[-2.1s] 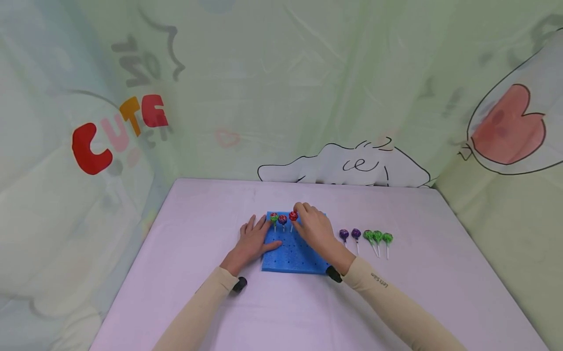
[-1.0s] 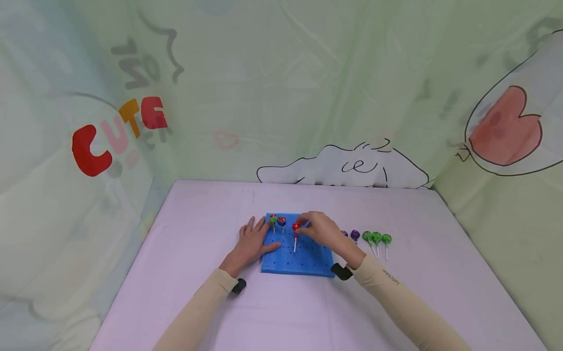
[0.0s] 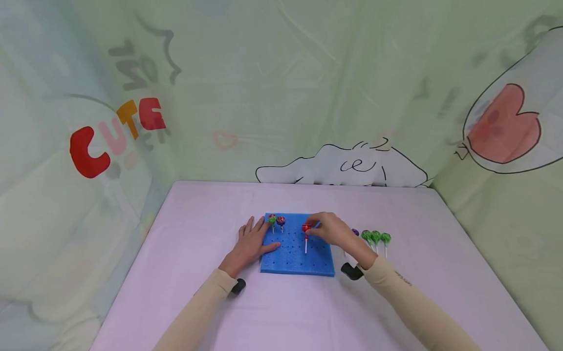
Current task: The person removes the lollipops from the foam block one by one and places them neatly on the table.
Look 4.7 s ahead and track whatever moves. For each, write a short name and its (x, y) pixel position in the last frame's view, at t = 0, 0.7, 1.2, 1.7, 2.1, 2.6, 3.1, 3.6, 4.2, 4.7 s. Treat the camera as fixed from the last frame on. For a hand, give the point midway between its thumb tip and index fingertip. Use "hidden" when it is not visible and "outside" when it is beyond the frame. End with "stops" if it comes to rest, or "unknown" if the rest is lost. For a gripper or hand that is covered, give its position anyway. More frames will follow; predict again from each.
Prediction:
red lollipop: (305, 231) (317, 232) (323, 231) (328, 231) (332, 230) (338, 230) (344, 230) (350, 230) (357, 231) (365, 232)
right hand: (318, 229) (329, 230) (336, 229) (340, 229) (344, 228) (350, 229) (357, 228) (363, 230) (370, 229) (377, 231)

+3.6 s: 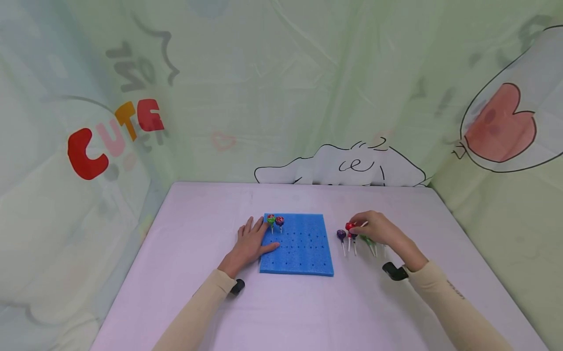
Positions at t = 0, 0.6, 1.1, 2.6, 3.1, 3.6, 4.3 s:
red lollipop: (349, 230) (356, 230) (364, 232) (391, 232) (395, 237) stops
right hand: (362, 229) (369, 228) (376, 230) (405, 231) (410, 236) stops

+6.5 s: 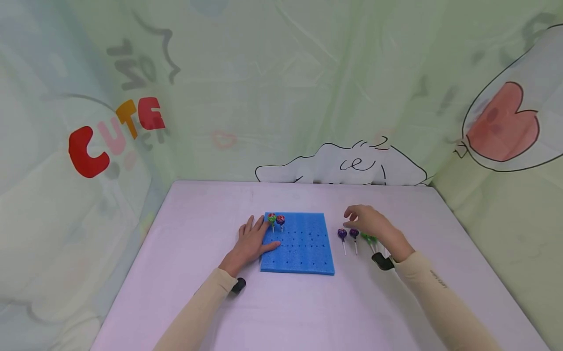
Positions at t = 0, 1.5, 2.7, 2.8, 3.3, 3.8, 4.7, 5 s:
right hand: (356, 222) (315, 220) (294, 220) (294, 220) (294, 220) (295, 219) (297, 220) (298, 223)

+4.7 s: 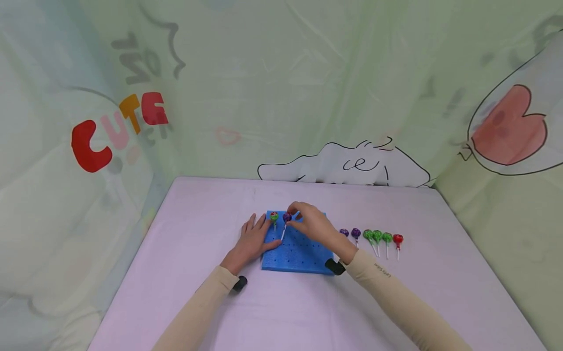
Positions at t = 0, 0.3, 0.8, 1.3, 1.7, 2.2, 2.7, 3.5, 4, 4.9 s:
purple lollipop: (287, 221) (288, 225) (293, 227) (302, 229) (312, 230) (325, 230) (336, 229) (355, 231) (366, 233) (384, 237)
right hand: (300, 219) (300, 222) (305, 225) (314, 226) (324, 228) (338, 229) (349, 227) (367, 228) (378, 231) (396, 234)

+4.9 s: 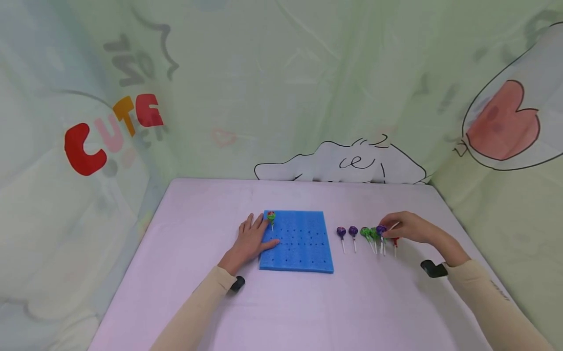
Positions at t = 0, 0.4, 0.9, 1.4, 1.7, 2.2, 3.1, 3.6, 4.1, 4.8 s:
purple lollipop: (381, 234) (393, 234) (408, 236) stops
right hand: (393, 231) (404, 233) (421, 235) (418, 237) (418, 236) (419, 231) (380, 220) (355, 218) (330, 216) (292, 215)

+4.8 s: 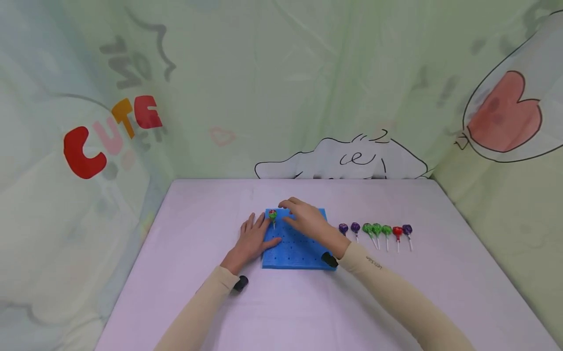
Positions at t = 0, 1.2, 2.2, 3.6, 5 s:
green lollipop: (273, 217) (272, 217) (284, 216) (320, 222) (355, 226)
right hand: (294, 213) (283, 215) (296, 214) (331, 219) (367, 223)

